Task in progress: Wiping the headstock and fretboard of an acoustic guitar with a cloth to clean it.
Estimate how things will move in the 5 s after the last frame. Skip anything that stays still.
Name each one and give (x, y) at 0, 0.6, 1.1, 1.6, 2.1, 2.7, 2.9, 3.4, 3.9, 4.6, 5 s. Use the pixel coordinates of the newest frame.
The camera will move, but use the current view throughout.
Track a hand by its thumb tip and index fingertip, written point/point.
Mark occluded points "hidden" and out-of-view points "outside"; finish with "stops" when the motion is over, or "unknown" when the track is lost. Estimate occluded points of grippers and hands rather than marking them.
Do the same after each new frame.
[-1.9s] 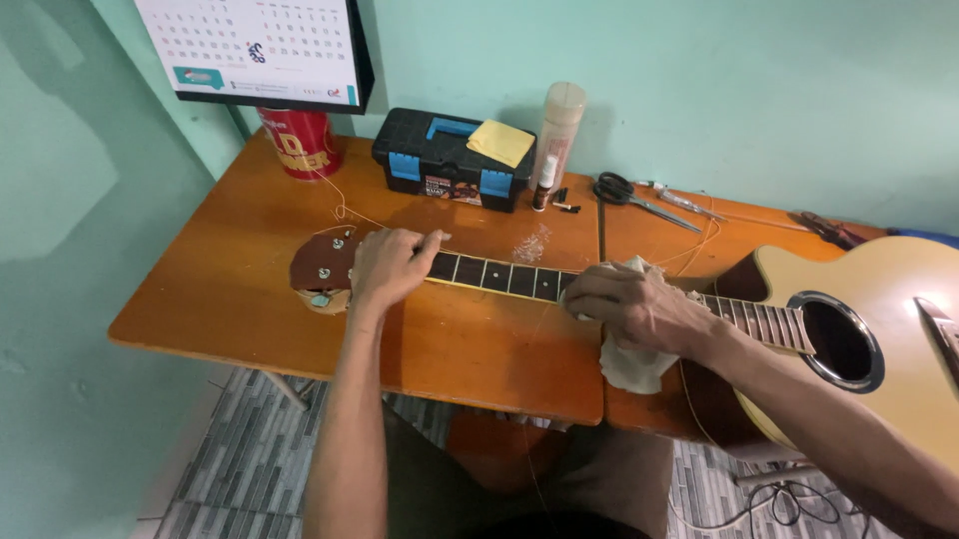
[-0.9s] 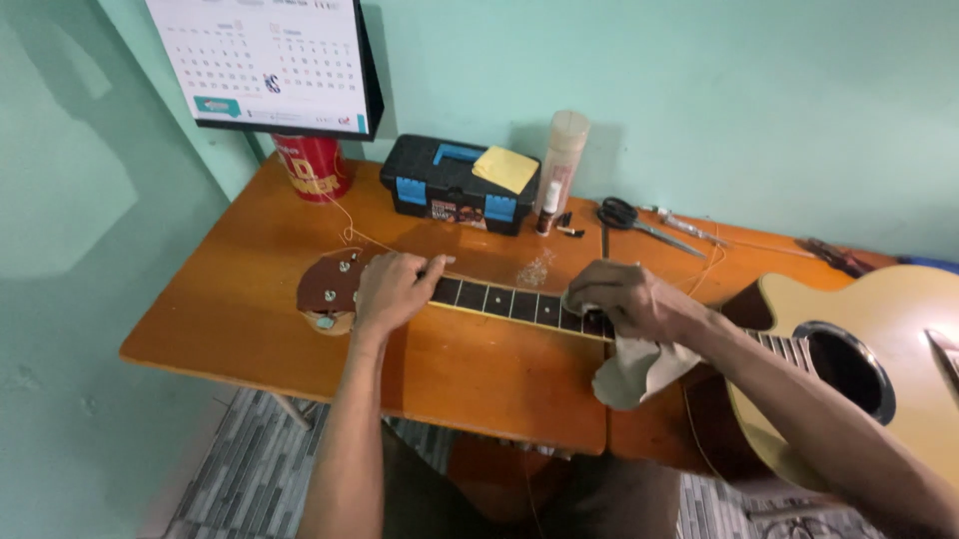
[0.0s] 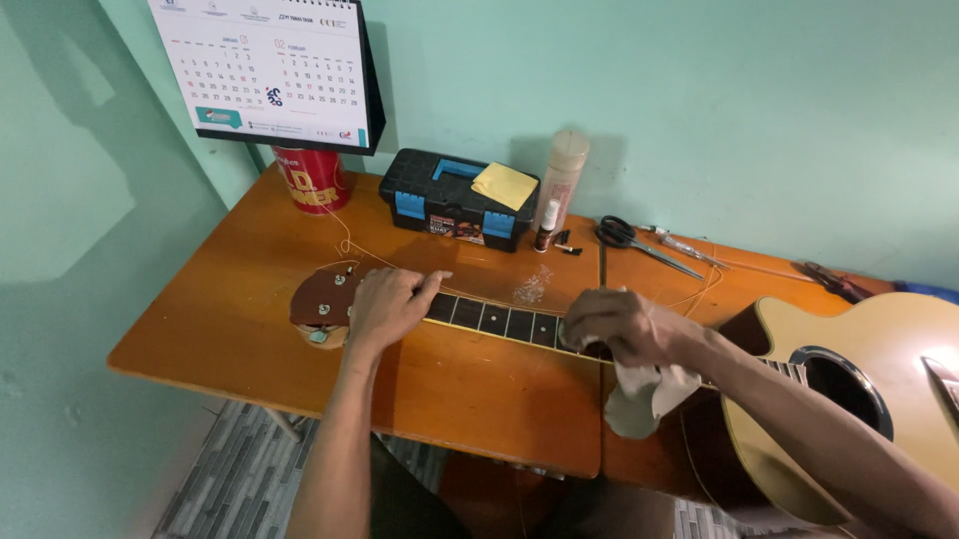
off-white cleaning cloth: (643, 383) (645, 384) (646, 383) (647, 390) (638, 386) (629, 387) (637, 380) (608, 377) (605, 377) (608, 381) (609, 372)
right hand: (604, 337)/(571, 349) (606, 322)/(573, 336) (609, 317)/(576, 332) (609, 327)/(577, 336) (609, 324)/(580, 333) (611, 325)/(573, 328) (598, 382)/(579, 392) (558, 328)/(539, 322) (561, 311)/(541, 317) (567, 351)/(547, 342) (547, 328)/(545, 329)

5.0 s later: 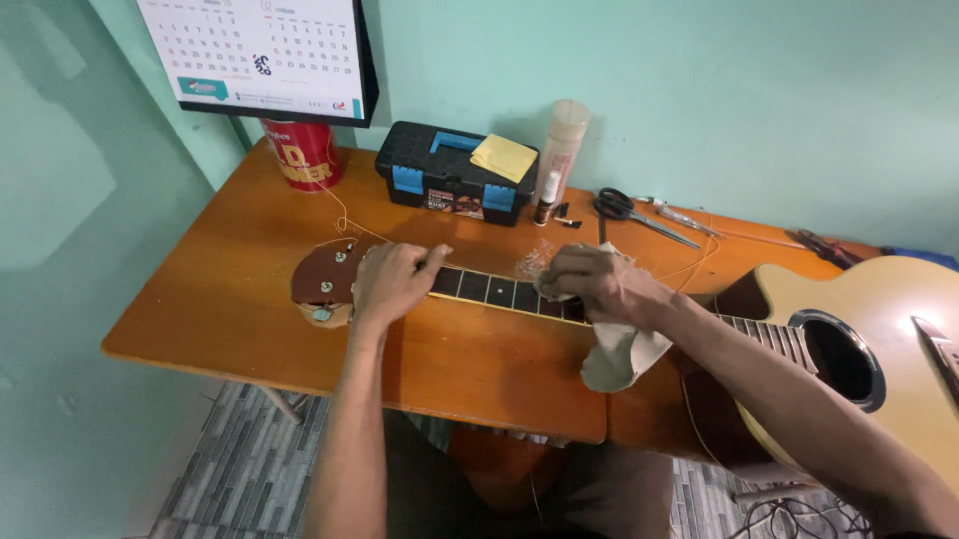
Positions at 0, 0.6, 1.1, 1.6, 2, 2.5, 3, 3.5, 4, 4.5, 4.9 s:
right hand: (557, 299)/(554, 300) (569, 309)/(559, 310) (571, 317)/(561, 326) (571, 314)/(568, 325) (569, 299)/(562, 298) (575, 300)/(563, 302) (563, 294)/(554, 299) (564, 281)/(553, 291) (558, 296)/(553, 305) (561, 306)/(555, 310) (571, 291)/(556, 293)

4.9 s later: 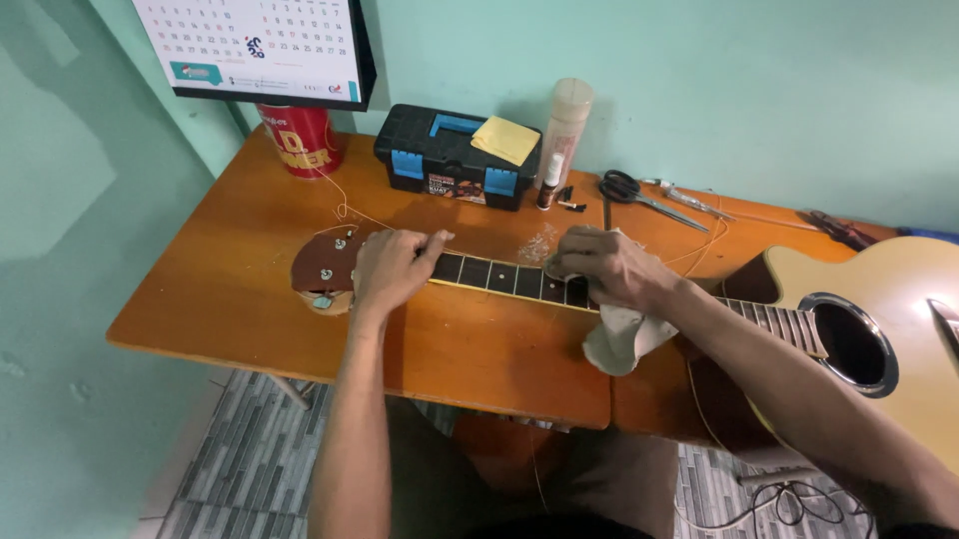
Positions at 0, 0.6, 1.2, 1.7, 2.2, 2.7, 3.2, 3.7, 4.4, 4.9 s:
right hand: (579, 276)/(563, 279) (578, 287)/(570, 290) (583, 310)/(573, 308) (587, 287)/(576, 299) (586, 287)/(568, 295) (583, 292)/(575, 302) (584, 289)/(570, 294) (579, 290)/(567, 297) (572, 295)/(553, 295) (593, 298)/(579, 298)

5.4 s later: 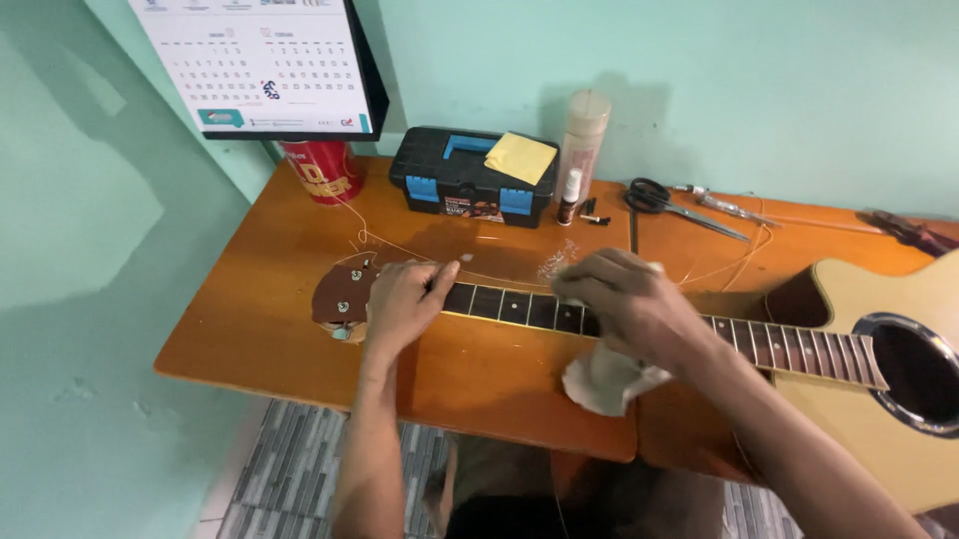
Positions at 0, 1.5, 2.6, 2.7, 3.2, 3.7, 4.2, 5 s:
off-white cleaning cloth: (613, 370) (601, 360) (592, 367) (593, 365) (590, 373) stops
left hand: (457, 270)/(434, 306) (453, 269)/(437, 302) (455, 268)/(440, 301) (453, 267)/(439, 300) (448, 261)/(438, 300) (449, 262)/(440, 298) (442, 268)/(444, 284) (420, 270)/(419, 272)
right hand: (583, 297)/(562, 300) (562, 341)/(535, 291) (554, 324)/(536, 285) (561, 338)/(537, 292) (564, 351)/(535, 294) (553, 358)/(531, 294) (553, 339)/(530, 285) (548, 355)/(529, 289)

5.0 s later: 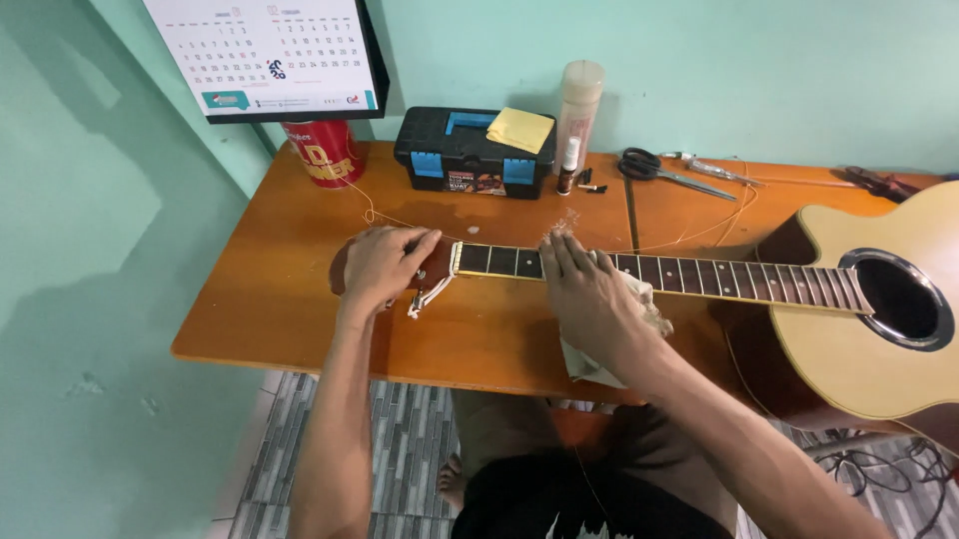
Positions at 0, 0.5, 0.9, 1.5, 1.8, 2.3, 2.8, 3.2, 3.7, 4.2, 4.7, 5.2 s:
off-white cleaning cloth: (611, 326) (606, 328) (601, 344) (597, 332) (600, 347) (596, 330) (596, 324) (597, 333) (613, 364) (638, 268) (643, 267) (639, 255)
right hand: (569, 309)/(547, 247) (570, 292)/(548, 246) (587, 313)/(549, 261) (581, 305)/(551, 246) (590, 354)/(555, 275) (581, 303)/(549, 246) (562, 283)/(549, 237) (570, 309)/(551, 261) (629, 299)/(598, 246) (576, 277)/(548, 254) (555, 264)/(559, 258) (581, 261)/(560, 268)

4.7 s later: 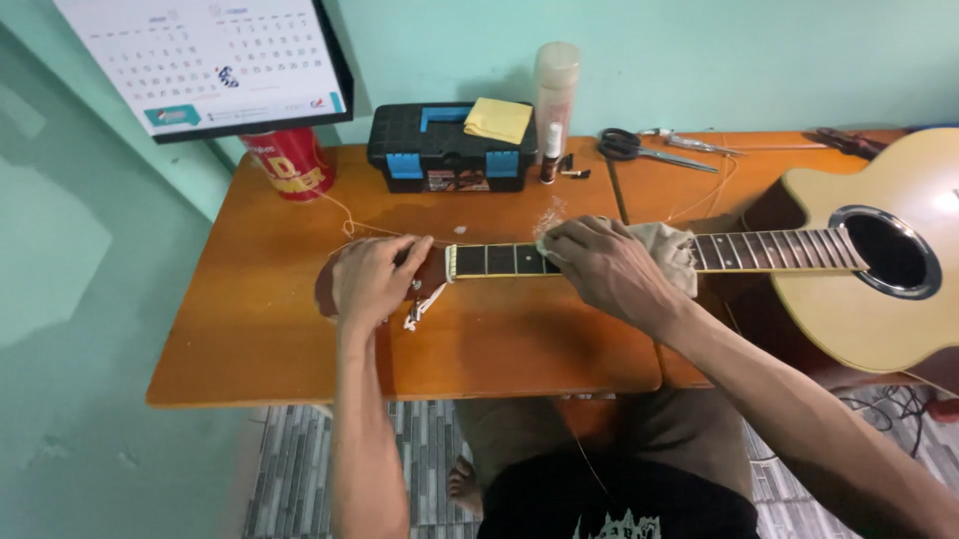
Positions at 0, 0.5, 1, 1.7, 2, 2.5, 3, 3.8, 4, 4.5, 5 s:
off-white cleaning cloth: (644, 255) (639, 243) (639, 239) (610, 245) (613, 245) (611, 247) (611, 247) (608, 249) (605, 251) (614, 253) (617, 253)
right hand: (554, 260)/(556, 253) (581, 255)/(560, 264) (583, 259)/(566, 262) (541, 268)/(530, 280) (551, 257)/(534, 276) (551, 264)/(544, 277) (561, 275)/(546, 292) (554, 249)/(538, 283) (529, 271)/(523, 239) (508, 248)/(521, 245) (520, 247)/(533, 252)

